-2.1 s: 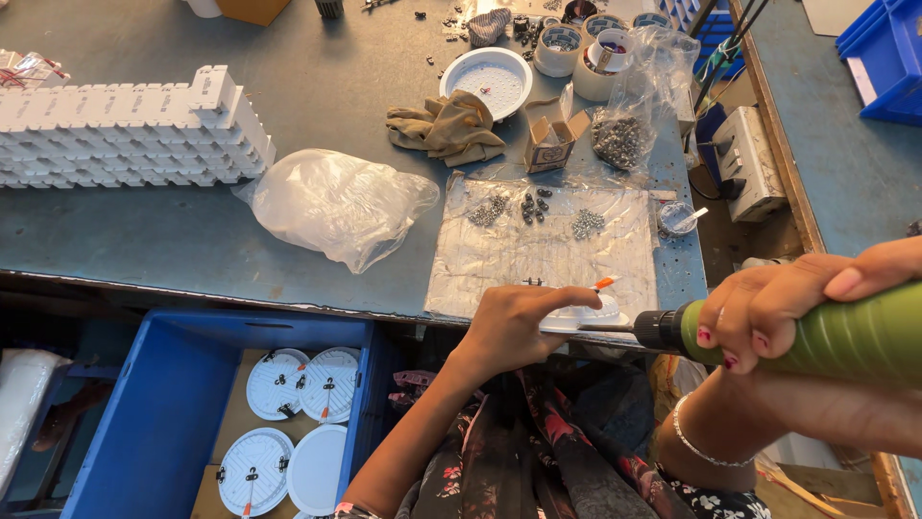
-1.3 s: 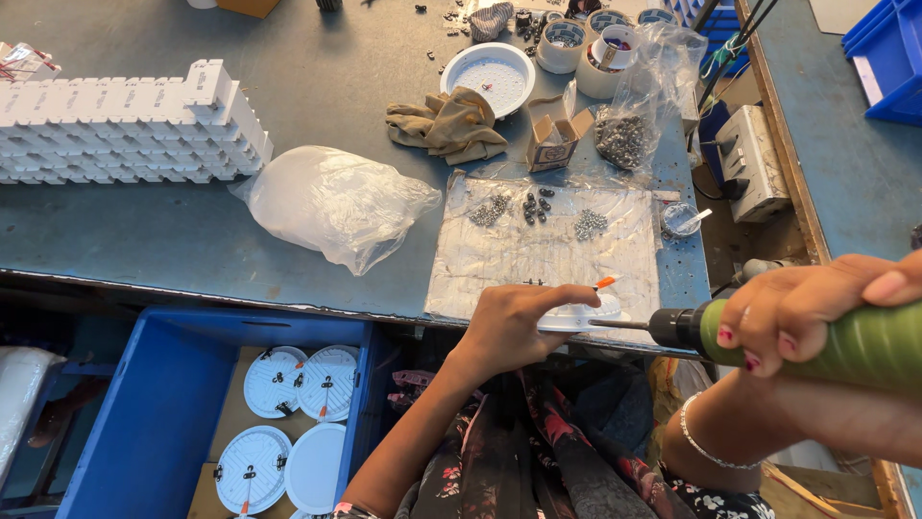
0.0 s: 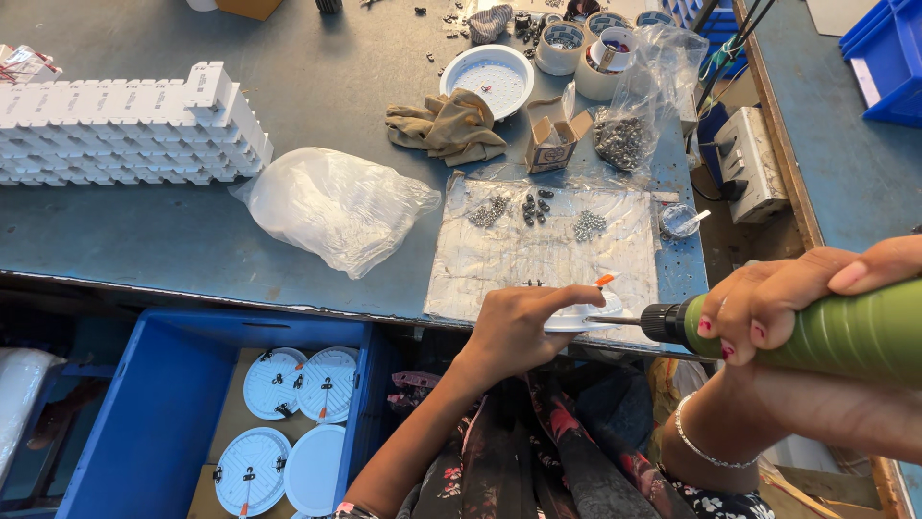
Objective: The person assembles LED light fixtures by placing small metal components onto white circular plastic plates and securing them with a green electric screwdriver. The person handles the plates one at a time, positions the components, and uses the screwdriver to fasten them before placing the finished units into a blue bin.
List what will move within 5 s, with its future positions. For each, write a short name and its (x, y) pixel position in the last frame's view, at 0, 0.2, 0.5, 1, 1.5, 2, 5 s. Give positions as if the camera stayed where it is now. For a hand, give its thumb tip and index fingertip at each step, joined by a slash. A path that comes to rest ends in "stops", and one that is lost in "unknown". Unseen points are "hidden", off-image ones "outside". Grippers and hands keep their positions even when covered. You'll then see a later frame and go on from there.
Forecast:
green electric screwdriver: (821, 329) (824, 328) (820, 342) (800, 328) (813, 332) (797, 307) hidden
white round light fixture with clips: (576, 310) (575, 309) (573, 310) (554, 305) (562, 298) (560, 298) outside
left hand: (581, 331)/(598, 300) (583, 328)/(601, 299) (583, 331)/(600, 299) (557, 329)/(604, 308) (574, 314)/(583, 278) (577, 316)/(572, 279) outside
right hand: outside/(836, 290) outside/(832, 289) (905, 444)/(799, 296) (912, 410)/(759, 308) outside/(814, 290) outside/(767, 280) unknown

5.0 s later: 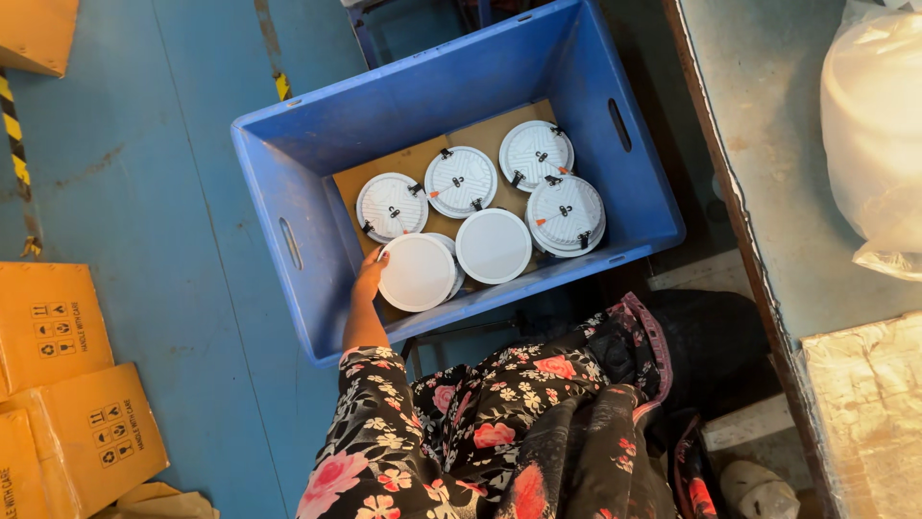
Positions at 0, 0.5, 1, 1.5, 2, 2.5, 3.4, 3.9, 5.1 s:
white round light fixture with clips: (416, 272) (439, 276) (455, 274) stops
left hand: (397, 241)/(399, 233) (420, 242)/(418, 231) (433, 206)/(426, 199) outside outside outside outside outside outside

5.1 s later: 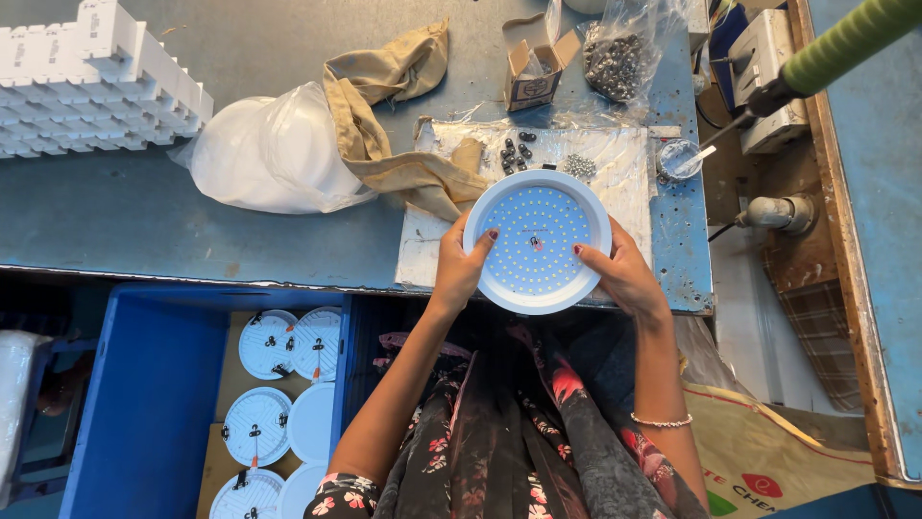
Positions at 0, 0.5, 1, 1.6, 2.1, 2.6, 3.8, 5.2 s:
green electric screwdriver: (857, 36) (857, 36) (857, 36) (857, 36) (857, 36) (857, 36) (749, 199) (720, 214)
white round plate with LED board: (537, 242) (533, 246) (537, 246) (540, 249) (519, 257) stops
left hand: (496, 231)/(495, 209) (497, 221)/(498, 218) (500, 244)/(499, 217) (502, 249)/(501, 221) (472, 230)/(461, 232) (495, 160)/(489, 158) (567, 300)/(569, 279) (575, 315)/(586, 266)
right hand: (577, 250)/(575, 212) (567, 267)/(579, 212) (582, 244)/(579, 220) (583, 248)/(581, 220) (574, 243)/(578, 237) (607, 238)/(597, 234) (770, 157)/(779, 167) (785, 182)/(738, 180)

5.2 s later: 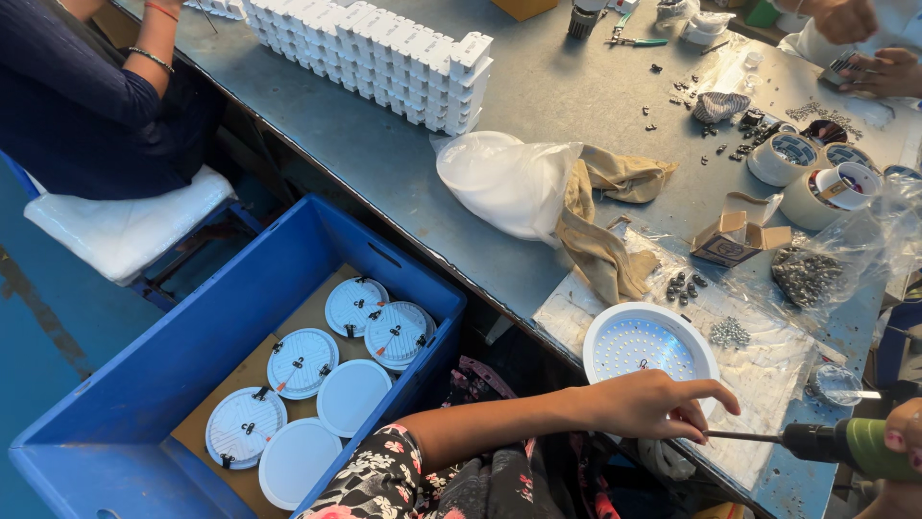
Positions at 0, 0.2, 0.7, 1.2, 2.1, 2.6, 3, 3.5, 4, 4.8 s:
green electric screwdriver: (886, 447) (883, 447) outside outside outside outside outside outside stops
left hand: (701, 446)/(736, 410) (701, 443)/(737, 406) (646, 327)/(638, 310) (617, 315)/(594, 331) (631, 320)/(603, 330) stops
right hand: outside/(905, 432) outside/(904, 426) outside outside/(885, 314) (900, 350)/(836, 306) (895, 349)/(835, 306) (889, 349)/(834, 305) (911, 352)/(842, 306) (894, 349)/(841, 307) (888, 351)/(840, 308)

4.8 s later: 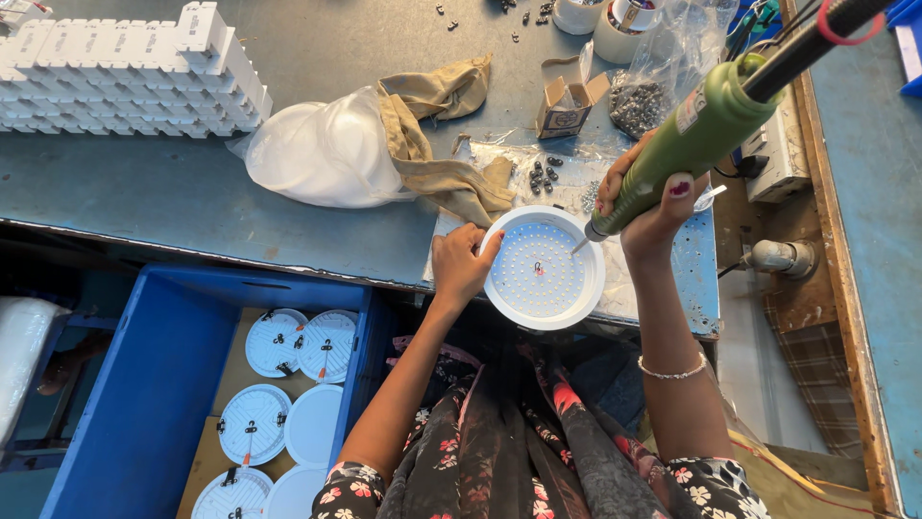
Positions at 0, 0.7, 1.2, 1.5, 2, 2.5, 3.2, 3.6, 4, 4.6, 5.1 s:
green electric screwdriver: (684, 148) (687, 146) (690, 143) (689, 147) (695, 146) (687, 141) (686, 137) (667, 133) (666, 130) (684, 138) (674, 134)
left hand: (502, 234)/(487, 256) (503, 235)/(486, 256) (503, 235)/(486, 258) (503, 236)/(484, 259) (549, 282)/(544, 241) (554, 291)/(563, 257) (551, 294)/(564, 259) (548, 295)/(565, 260) (547, 296)/(565, 262) (551, 296)/(561, 257) (556, 297)/(556, 254)
right hand: (682, 179)/(644, 150) (686, 174)/(645, 147) (689, 172)/(648, 145) (695, 175)/(649, 148) (699, 175)/(648, 151) (684, 172)/(641, 146) (685, 167)/(637, 145) (664, 163)/(620, 143) (666, 158)/(620, 143) (682, 170)/(639, 142) (672, 166)/(636, 137)

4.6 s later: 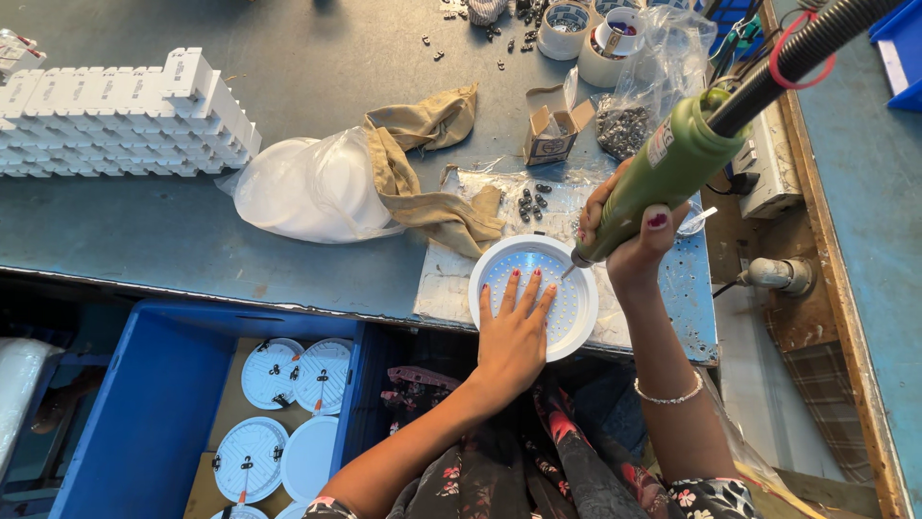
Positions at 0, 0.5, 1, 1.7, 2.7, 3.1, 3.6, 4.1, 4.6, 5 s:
green electric screwdriver: (660, 176) (650, 172) (649, 167) (645, 165) (637, 164) (635, 155) (630, 156) (651, 157) (776, 158) (817, 244)
right hand: (658, 210)/(618, 177) (649, 205)/(615, 172) (650, 197)/(609, 169) (647, 195)/(608, 165) (635, 194)/(596, 169) (636, 187)/(592, 175) (631, 190)/(587, 182) (655, 191)/(611, 166) (807, 199)/(709, 163) (870, 298)/(731, 246)

